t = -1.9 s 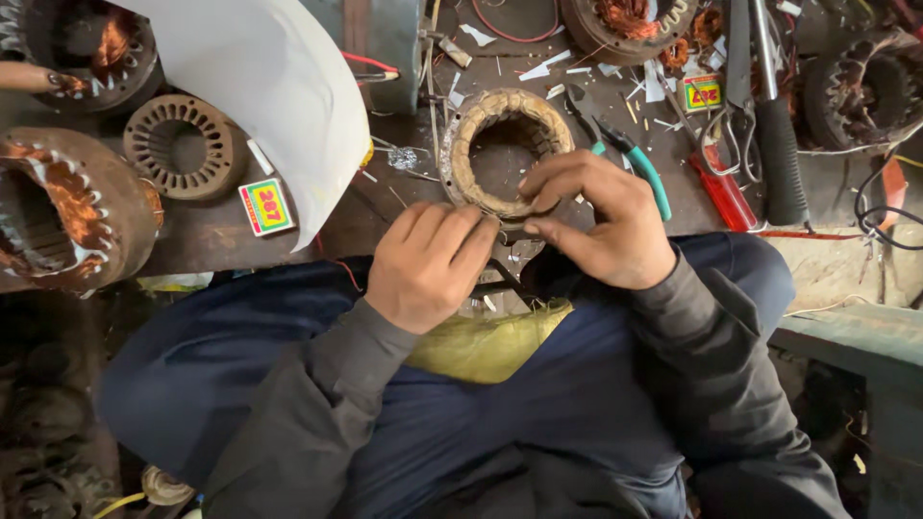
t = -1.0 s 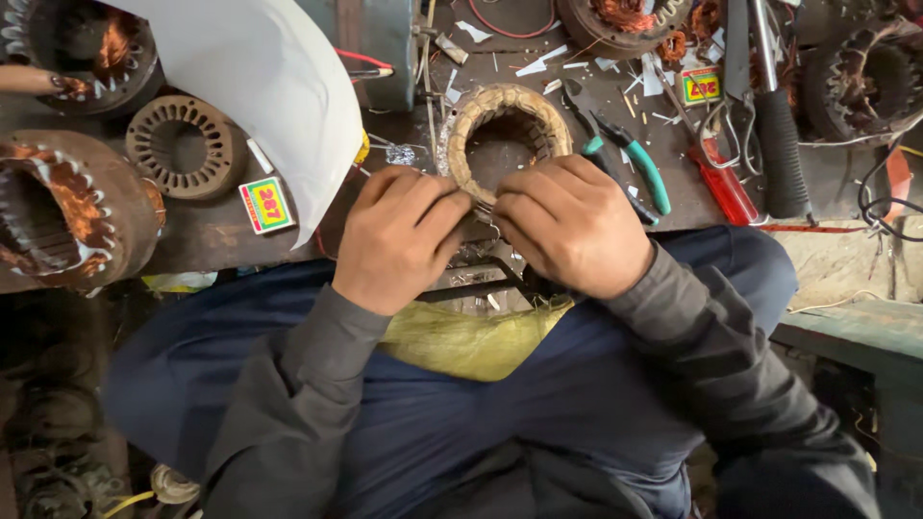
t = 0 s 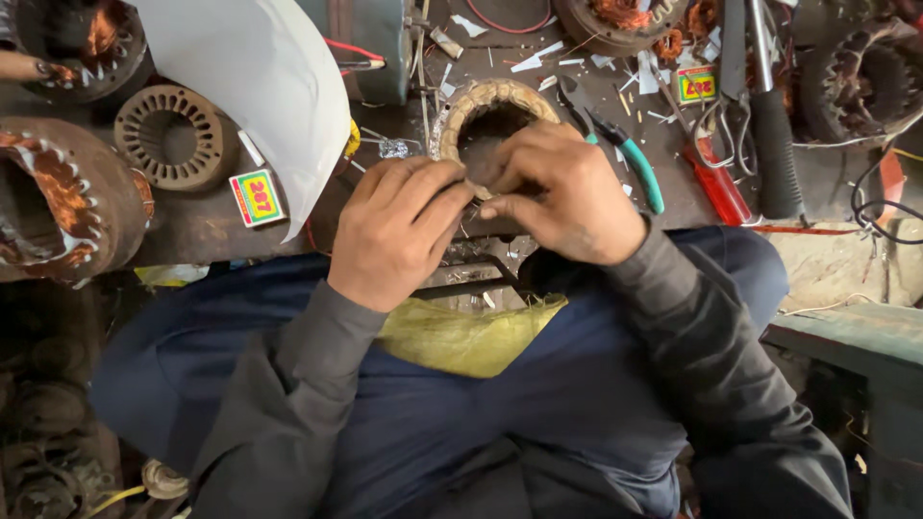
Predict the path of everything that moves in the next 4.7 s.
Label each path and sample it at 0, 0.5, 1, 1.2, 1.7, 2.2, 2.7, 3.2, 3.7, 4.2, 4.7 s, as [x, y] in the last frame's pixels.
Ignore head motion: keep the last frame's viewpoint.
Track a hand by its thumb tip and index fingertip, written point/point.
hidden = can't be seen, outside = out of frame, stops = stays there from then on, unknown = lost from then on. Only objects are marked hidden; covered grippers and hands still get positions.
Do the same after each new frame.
beige wrapped stator ring: [498, 144] [499, 152] [506, 154] [499, 153] [499, 153] [499, 153] [499, 153] [499, 153] [476, 162] [468, 151] [468, 151]
white lacing thread: [480, 199] [572, 236] [593, 245] [591, 260] [545, 248] [524, 231] [462, 273] [460, 266] [373, 410] [383, 393] [384, 397]
left hand: [455, 213]/[465, 186] [452, 216]/[465, 186] [463, 232]/[479, 202] [462, 232]/[470, 209] [462, 232]/[471, 213] [453, 212]/[446, 204] [384, 293]/[404, 296] [445, 388]/[475, 375] [464, 266]/[480, 232] [480, 243]/[482, 216] [464, 226]/[462, 217]
right hand: [487, 205]/[500, 189] [545, 212]/[547, 193] [759, 116]/[783, 78] [688, 137]/[701, 105] [618, 165]/[627, 144] [618, 168]/[619, 151] [448, 373]/[443, 356] [487, 258]/[486, 205] [516, 229]/[495, 198] [514, 224]/[489, 187] [513, 225]/[491, 188]

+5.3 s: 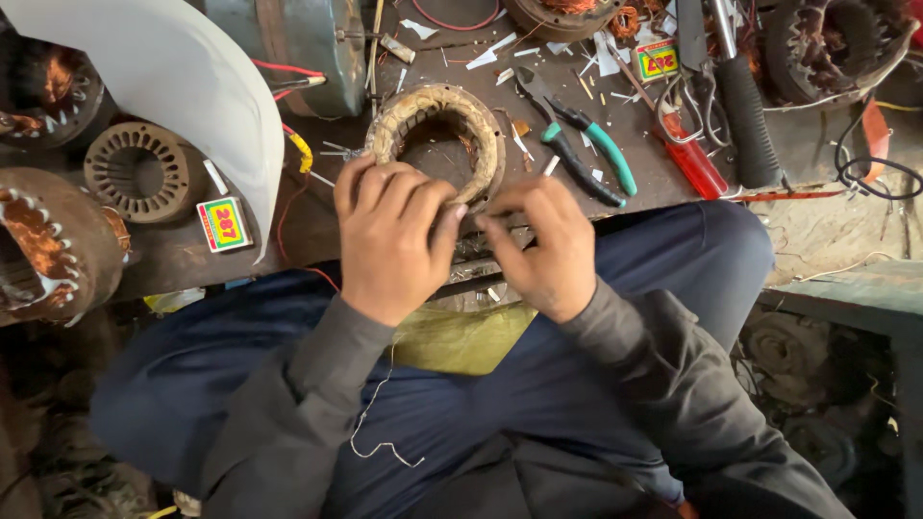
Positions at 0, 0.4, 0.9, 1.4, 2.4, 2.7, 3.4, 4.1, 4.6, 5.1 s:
beige wrapped stator ring: [434, 150] [438, 143] [444, 146] [438, 147] [443, 154] [447, 160] [438, 156] [434, 165] [439, 154] [453, 154]
white lacing thread: [372, 398] [373, 393] [378, 389] [378, 390] [374, 406] [361, 412] [542, 222] hidden hidden [553, 86]
left hand: [459, 206]/[450, 191] [447, 187]/[449, 186] [462, 203]/[461, 186] [441, 166]/[426, 165] [434, 214]/[456, 182] [438, 216]/[460, 190] [447, 213]/[460, 186] [446, 212]/[460, 192] [455, 211]/[461, 191] [479, 240]/[467, 216]
right hand: [488, 220]/[499, 204] [463, 229]/[461, 213] [447, 278]/[448, 262] [461, 247]/[465, 232] [480, 227]/[486, 207] [482, 272]/[490, 198] [772, 196]/[633, 119] unknown

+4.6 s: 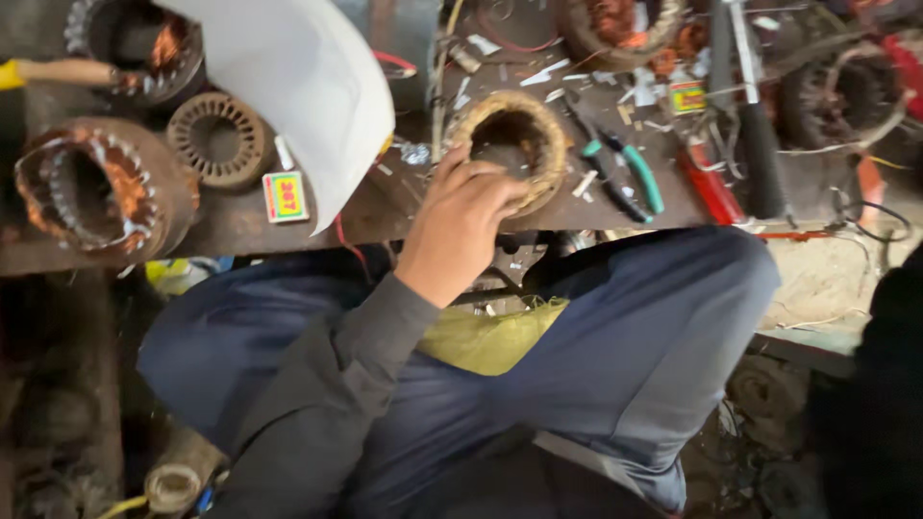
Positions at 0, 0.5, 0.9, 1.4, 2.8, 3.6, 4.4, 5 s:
beige wrapped stator ring: [506, 153] [513, 155] [528, 149] [523, 151] [521, 160] stops
teal and black cutting pliers: [609, 150] [609, 150] [609, 150] [609, 150] [609, 150] [656, 216] [537, 288] [639, 148]
white lacing thread: hidden [623, 107] [608, 153] [597, 157] [605, 348] [512, 238] [503, 251] [484, 215]
left hand: [509, 207]/[519, 190] [529, 237]/[521, 213] [506, 215]/[517, 201] [506, 214]/[520, 185] [524, 265]/[553, 241] [496, 262]/[494, 250] [491, 256]/[498, 249] [508, 231]/[517, 214]
right hand: [761, 177]/[779, 149] [647, 133]/[660, 108] [563, 225]/[562, 200] [544, 225]/[547, 207] [581, 491]/[577, 462] [632, 252]/[637, 248] [531, 305]/[522, 314] [631, 177]/[655, 159]

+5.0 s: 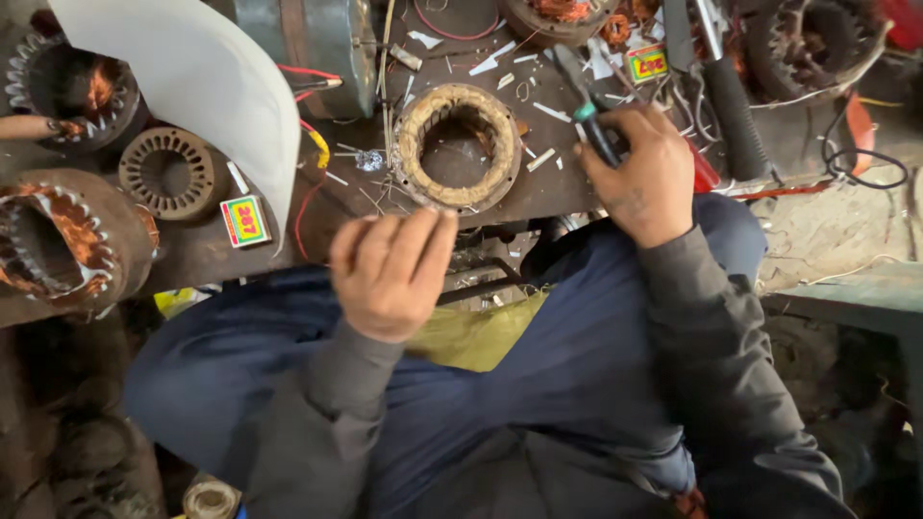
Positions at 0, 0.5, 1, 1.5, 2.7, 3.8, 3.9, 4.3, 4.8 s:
white lacing thread: [418, 212] [457, 209] [461, 212] [455, 182] [453, 215] [431, 217] [430, 218] [431, 188] [418, 207]
left hand: [448, 224]/[451, 205] [459, 220]/[467, 208] [455, 221]/[446, 213] [440, 218]/[448, 198] [405, 194]/[390, 191] [408, 225]/[397, 212] [412, 221]/[399, 208] [416, 219]/[404, 205] [420, 217]/[406, 201]
right hand: [583, 145]/[605, 121] [578, 166]/[595, 133] [486, 210]/[479, 183] [494, 137]/[493, 126] [482, 150]/[478, 132] [448, 210]/[442, 180] [447, 211]/[448, 192] [448, 201]/[446, 157] [434, 194]/[436, 158]

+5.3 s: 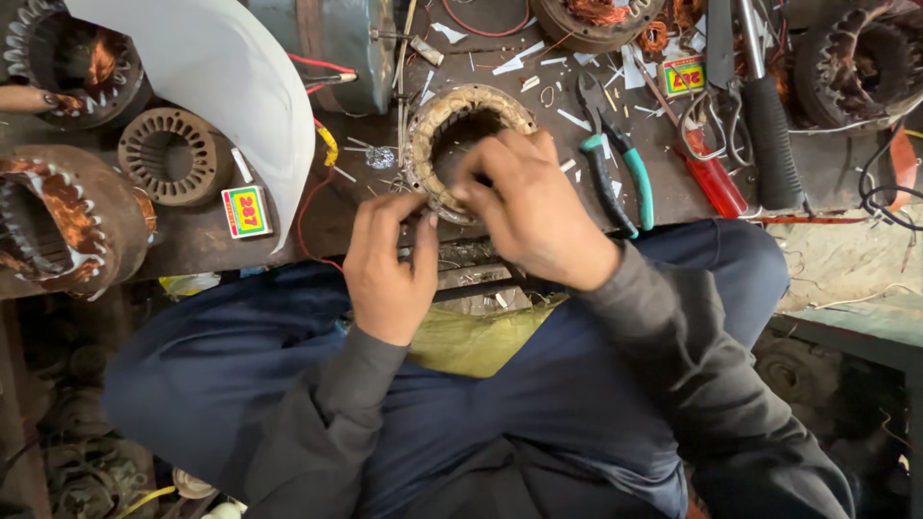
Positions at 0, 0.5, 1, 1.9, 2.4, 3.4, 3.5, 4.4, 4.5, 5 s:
white lacing thread: [441, 211] [496, 227] [411, 216] [472, 219] [481, 231] [466, 241] [473, 261] [614, 148] [499, 151] [499, 153]
left hand: [428, 218]/[416, 196] [451, 223]/[419, 211] [406, 206]/[392, 209] [471, 227]/[448, 225] [474, 253]/[464, 268] [461, 279]/[464, 290] [486, 338]/[484, 342] [447, 237]/[444, 216] [449, 246]/[457, 211] [405, 202]/[398, 195]
right hand: [459, 184]/[460, 172] [591, 91]/[600, 42] [468, 209]/[471, 160] [504, 221]/[485, 171] [511, 208]/[497, 154] [494, 201]/[475, 175] [487, 209]/[466, 183] [758, 93]/[775, 49] [755, 89]/[778, 41] [663, 110]/[677, 73]

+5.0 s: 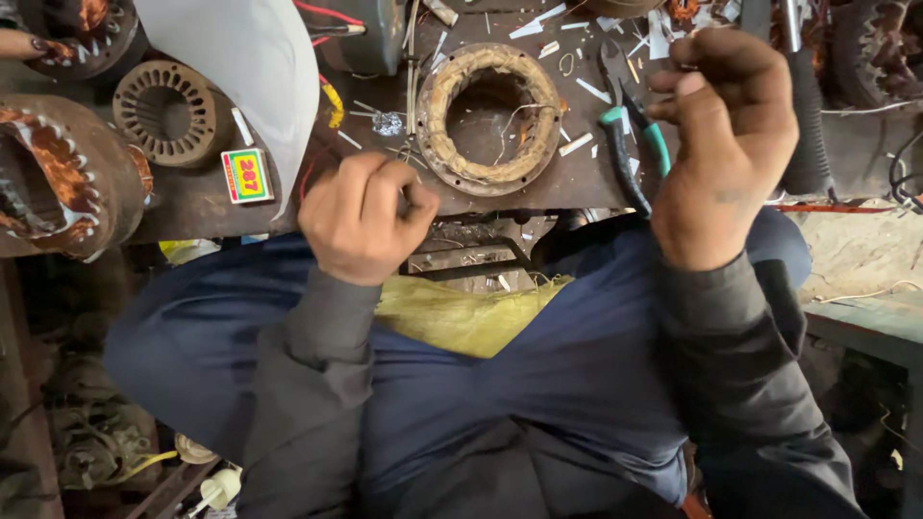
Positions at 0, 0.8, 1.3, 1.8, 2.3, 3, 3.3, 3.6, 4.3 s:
white lacing thread: [512, 123] [509, 118] [514, 127] [502, 146] [470, 191] [459, 218] [463, 252] [478, 229] [444, 183]
left hand: [410, 173]/[403, 165] [434, 201]/[454, 174] [459, 191]/[449, 181] [437, 209]/[466, 173] [465, 270]/[462, 256] [409, 192]/[400, 181] [446, 205]/[454, 177] [453, 201]/[456, 175] [428, 195]/[420, 178]
right hand: [694, 76]/[712, 34] [648, 91]/[658, 67] [635, 94]/[639, 75] [546, 150]/[556, 132] [500, 180]/[509, 148] [420, 468]/[404, 427] [468, 277]/[477, 271] [502, 219]/[508, 226] [486, 198]/[459, 169]

